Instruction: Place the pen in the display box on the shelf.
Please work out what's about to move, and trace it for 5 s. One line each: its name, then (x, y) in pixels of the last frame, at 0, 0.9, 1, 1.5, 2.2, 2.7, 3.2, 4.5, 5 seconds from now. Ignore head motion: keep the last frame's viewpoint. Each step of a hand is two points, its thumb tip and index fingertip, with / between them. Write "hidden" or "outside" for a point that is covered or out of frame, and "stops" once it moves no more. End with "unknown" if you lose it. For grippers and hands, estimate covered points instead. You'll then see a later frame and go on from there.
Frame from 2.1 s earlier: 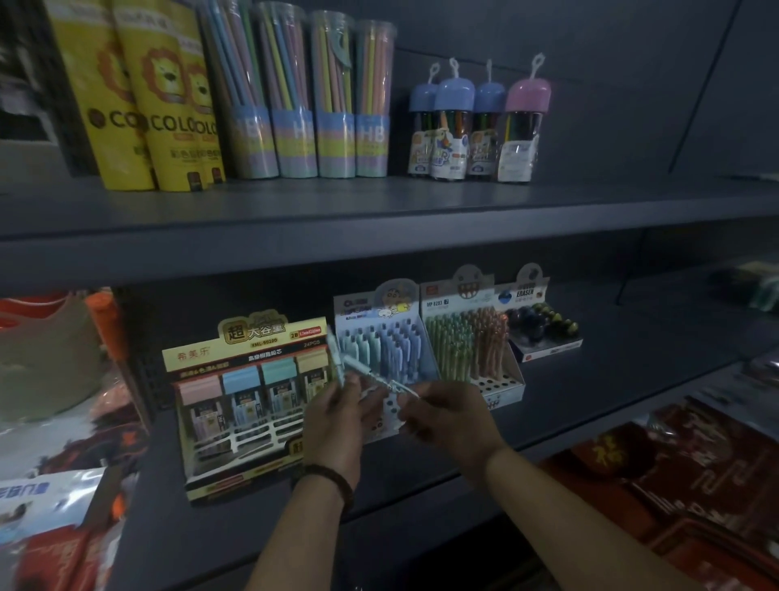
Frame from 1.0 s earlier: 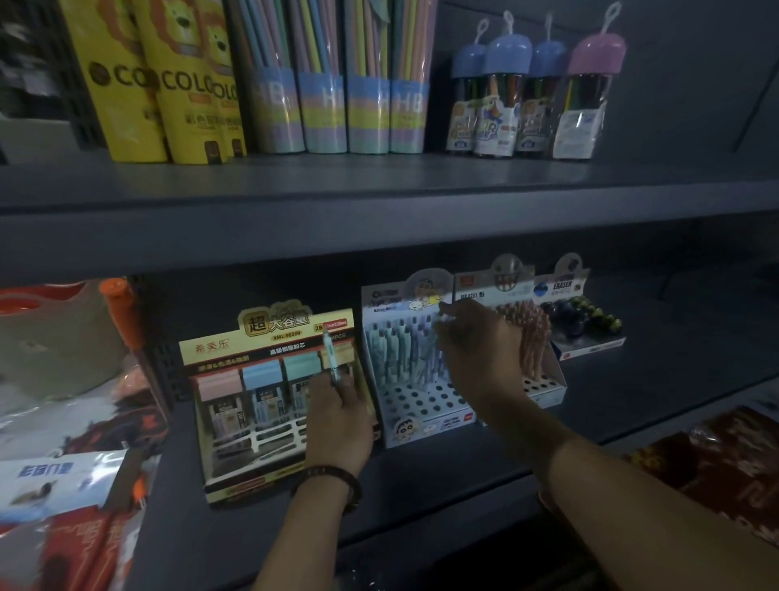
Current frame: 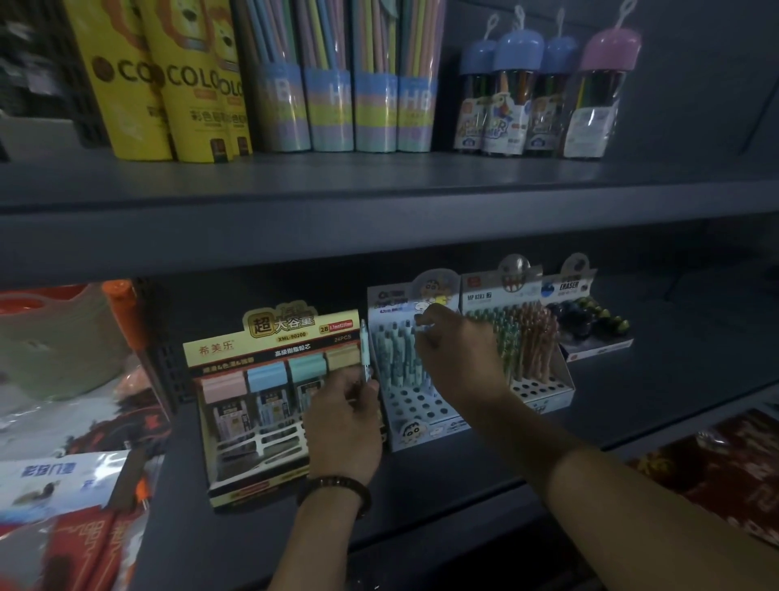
mint green pen: (365, 357) (379, 376) (388, 383) (413, 373) (416, 348) (398, 363) hidden hidden hidden
left hand: (370, 376)/(377, 374) (385, 376)/(388, 378) (391, 380)/(392, 392) (376, 386)/(376, 376) (453, 449)/(428, 410) (458, 462)/(426, 414) (545, 501)/(547, 483) unknown
right hand: (430, 330)/(417, 318) (427, 387)/(428, 419) (428, 390)/(426, 417) (448, 365)/(452, 366) (422, 334)/(419, 316) (408, 344)/(399, 325) (600, 463)/(619, 487) outside outside

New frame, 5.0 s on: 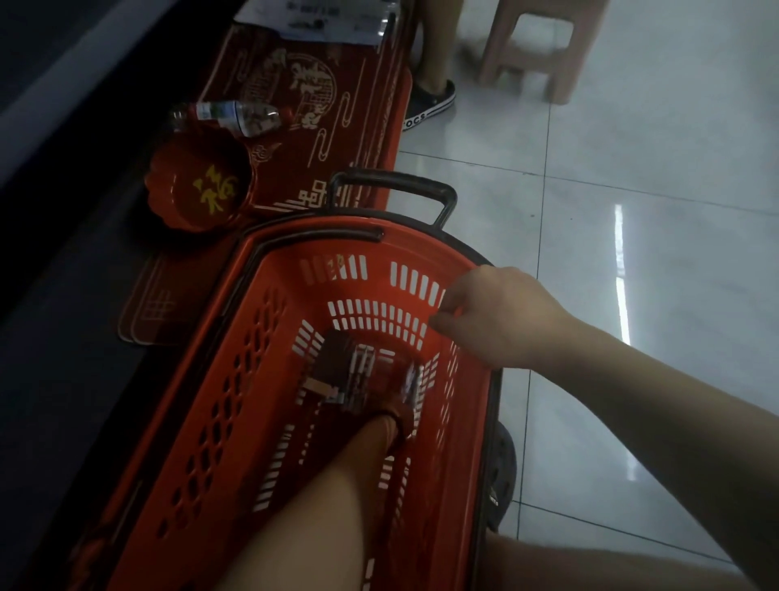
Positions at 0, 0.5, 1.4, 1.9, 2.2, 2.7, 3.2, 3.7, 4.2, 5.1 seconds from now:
right hand: (429, 307)/(447, 323) (434, 310)/(451, 329) outside outside unknown

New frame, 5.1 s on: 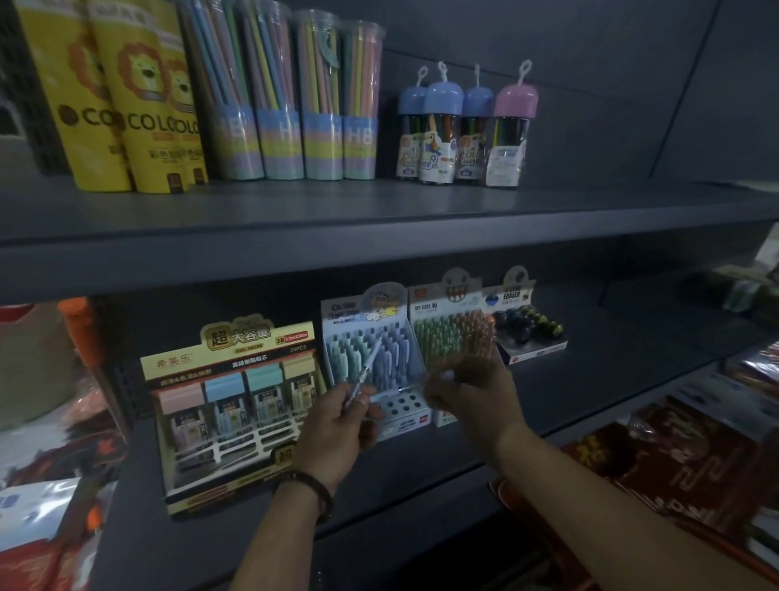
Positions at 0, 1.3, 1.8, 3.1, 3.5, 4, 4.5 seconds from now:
light blue pen: (424, 380) (399, 347) hidden hidden hidden hidden hidden
light blue pen: (363, 375) (350, 353) (373, 380) (408, 357) hidden hidden hidden
left hand: (362, 395)/(378, 394) (343, 368)/(359, 377) (389, 386)/(394, 390) (433, 449)/(397, 411) (443, 452)/(429, 419) outside outside
right hand: (426, 379)/(430, 376) (405, 346)/(401, 331) (410, 396)/(412, 411) (425, 340)/(418, 356) (459, 357)/(450, 362) outside outside

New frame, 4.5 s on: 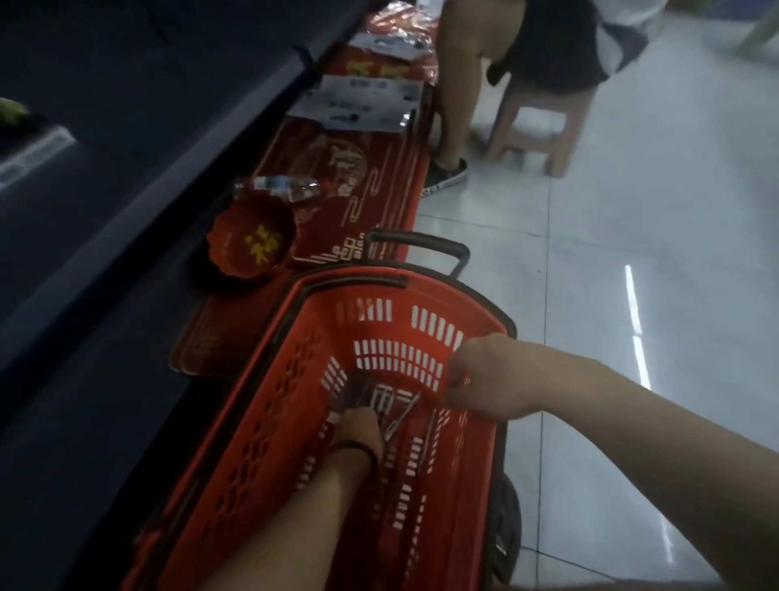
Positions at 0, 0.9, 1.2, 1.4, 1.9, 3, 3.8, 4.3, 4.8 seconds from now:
mint green pen: hidden hidden (376, 397) (326, 380) outside hidden hidden hidden hidden
mint green pen: hidden hidden (372, 416) (326, 401) outside hidden hidden hidden hidden
mint green pen: hidden hidden (373, 430) (327, 419) outside hidden hidden hidden hidden
left hand: (374, 422)/(368, 417) (399, 417)/(380, 397) (386, 399)/(390, 392) (349, 378)/(356, 370) (6, 462)/(50, 442) unknown
right hand: (430, 395)/(454, 399) (429, 349)/(456, 375) (401, 343)/(425, 365) (355, 381)/(396, 396) (54, 506)/(97, 519) unknown

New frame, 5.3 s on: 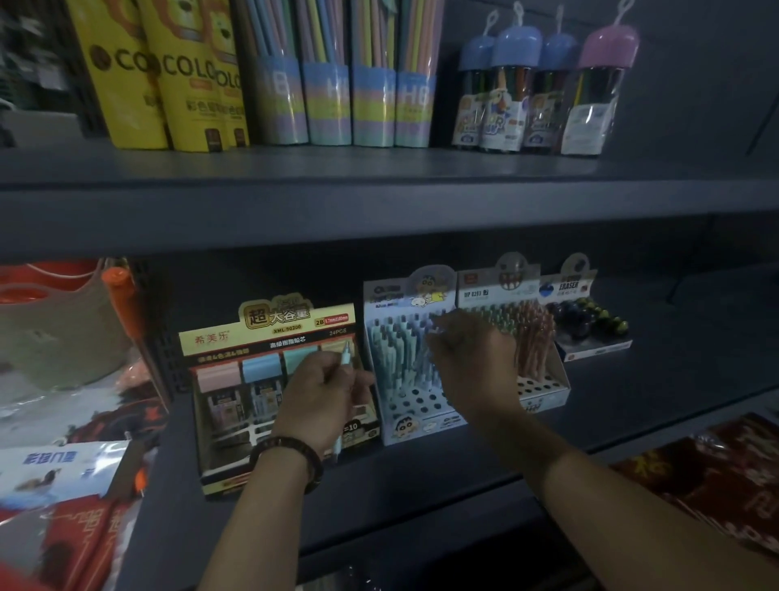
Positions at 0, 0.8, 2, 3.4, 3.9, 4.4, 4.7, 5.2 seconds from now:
mint green pen: (343, 396) (388, 370) (429, 348) hidden hidden hidden hidden hidden
mint green pen: hidden hidden hidden hidden hidden outside outside (726, 530)
mint green pen: hidden hidden hidden hidden hidden outside outside (679, 489)
left hand: (345, 361)/(356, 360) (369, 354)/(373, 356) (442, 450)/(416, 403) outside unknown
right hand: (443, 330)/(442, 347) (426, 382)/(422, 408) (446, 338)/(442, 340) outside outside outside outside (726, 512)/(723, 539)

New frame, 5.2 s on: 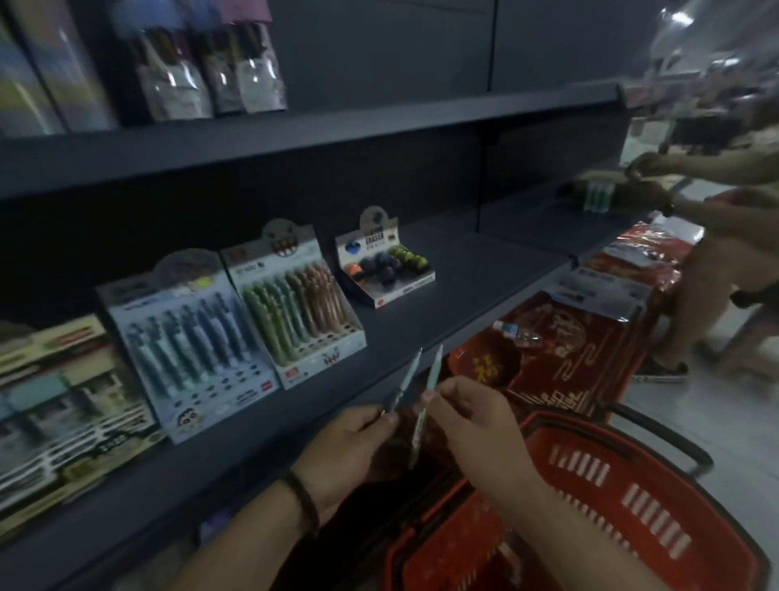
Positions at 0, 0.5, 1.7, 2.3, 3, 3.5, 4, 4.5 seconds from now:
mint green pen: (425, 405) (330, 386) hidden hidden hidden hidden hidden hidden
mint green pen: (404, 385) (299, 359) (195, 376) (130, 383) (146, 362) (164, 373) (144, 371) hidden
left hand: (395, 412)/(412, 424) (293, 380)/(307, 385) (184, 371)/(193, 374) (114, 374)/(110, 372) (138, 440)/(149, 413) (114, 430)/(135, 417) (115, 420)/(127, 408) (274, 406)/(276, 413)
right hand: (423, 391)/(425, 412) (350, 381)/(356, 385) (290, 296)/(278, 304) (148, 393)/(147, 400) (154, 351)/(165, 368) (194, 387)/(179, 403) (152, 361)/(162, 378) (327, 402)/(342, 412)

